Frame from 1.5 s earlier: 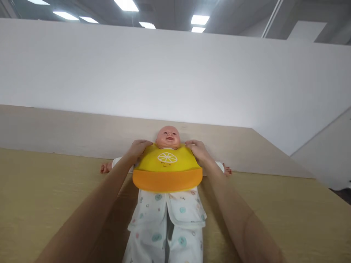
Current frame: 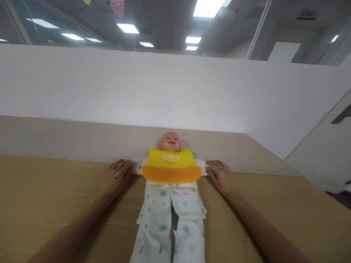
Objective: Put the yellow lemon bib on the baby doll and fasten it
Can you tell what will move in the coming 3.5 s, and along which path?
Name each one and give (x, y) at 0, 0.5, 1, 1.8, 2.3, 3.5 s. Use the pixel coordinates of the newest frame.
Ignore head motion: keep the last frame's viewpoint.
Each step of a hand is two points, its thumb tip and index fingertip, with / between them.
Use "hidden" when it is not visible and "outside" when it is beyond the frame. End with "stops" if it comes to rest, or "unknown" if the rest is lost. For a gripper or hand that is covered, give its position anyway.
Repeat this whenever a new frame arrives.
left hand: (131, 169)/(134, 163) (131, 166)/(133, 166) (129, 165)/(131, 164) (138, 224)/(141, 217) (137, 210)/(143, 209) (140, 216)/(146, 211)
right hand: (208, 169)/(205, 164) (209, 167)/(207, 167) (211, 166)/(209, 166) (205, 219)/(197, 195) (207, 211)/(198, 196) (203, 215)/(196, 197)

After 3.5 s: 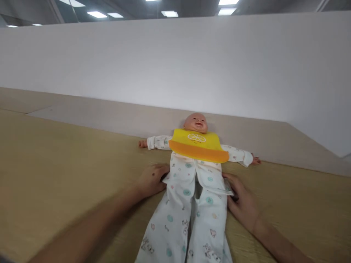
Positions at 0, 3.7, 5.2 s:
yellow lemon bib: (197, 144) (197, 144) (195, 175)
baby doll in white pajamas: (195, 168) (193, 168) (195, 190)
right hand: (227, 193)/(221, 177) (229, 196)/(219, 176) (216, 138)/(212, 136)

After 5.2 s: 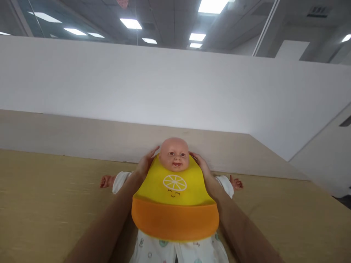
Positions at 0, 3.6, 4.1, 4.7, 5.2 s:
yellow lemon bib: (175, 199) outside outside outside outside
baby doll in white pajamas: (175, 219) outside outside hidden outside
left hand: (159, 152)/(161, 148) (165, 224)/(161, 215) (162, 221)/(162, 218) (158, 207)/(161, 192) (157, 210)/(166, 203)

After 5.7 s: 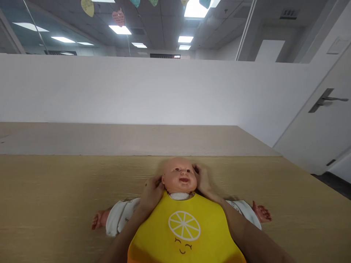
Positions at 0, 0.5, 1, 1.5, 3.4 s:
yellow lemon bib: (184, 240) (184, 239) (182, 240) (181, 234) (258, 173)
left hand: (165, 183)/(171, 181) (165, 183)/(170, 180) (161, 180)/(165, 181) (158, 174)/(152, 160) (156, 186)/(156, 193)
right hand: (190, 168)/(189, 172) (189, 168)/(190, 173) (192, 160)/(192, 167) (185, 167)/(186, 166) (288, 144)/(295, 145)

